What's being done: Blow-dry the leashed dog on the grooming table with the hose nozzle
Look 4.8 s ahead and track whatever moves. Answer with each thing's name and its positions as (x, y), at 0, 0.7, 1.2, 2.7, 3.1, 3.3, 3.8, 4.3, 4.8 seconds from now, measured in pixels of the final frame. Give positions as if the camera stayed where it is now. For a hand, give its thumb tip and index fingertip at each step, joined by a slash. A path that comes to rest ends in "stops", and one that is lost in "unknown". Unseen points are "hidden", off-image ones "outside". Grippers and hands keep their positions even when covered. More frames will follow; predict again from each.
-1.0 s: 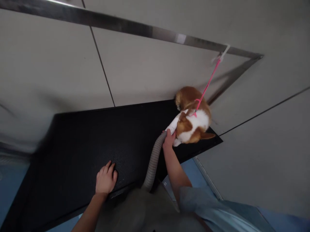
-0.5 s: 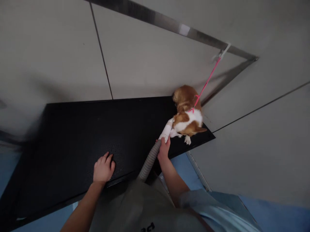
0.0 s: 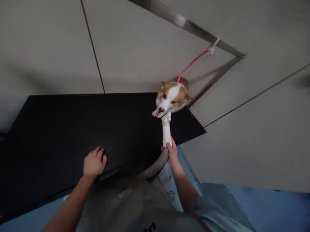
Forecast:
white dryer nozzle with gray ribbed hose: (166, 131) (138, 130) (149, 153) hidden hidden (145, 148) (143, 158) (137, 159) (150, 152)
right hand: (165, 141)/(170, 135) (142, 138)/(143, 128) (155, 163)/(151, 150) unknown

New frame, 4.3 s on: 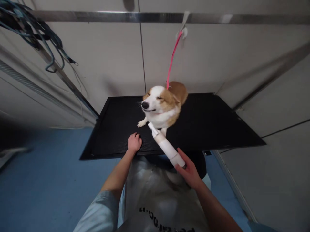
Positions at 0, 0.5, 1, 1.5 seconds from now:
white dryer nozzle with gray ribbed hose: (167, 147) (180, 146) (176, 152) (197, 140)
right hand: (176, 159)/(178, 146) (181, 155)/(183, 146) (183, 170)/(181, 157) (196, 154)/(200, 148)

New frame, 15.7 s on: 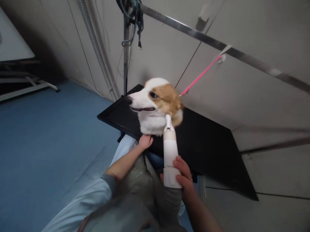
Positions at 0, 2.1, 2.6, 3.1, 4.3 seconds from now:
white dryer nozzle with gray ribbed hose: (170, 151) hidden (217, 176) (240, 179) (226, 162)

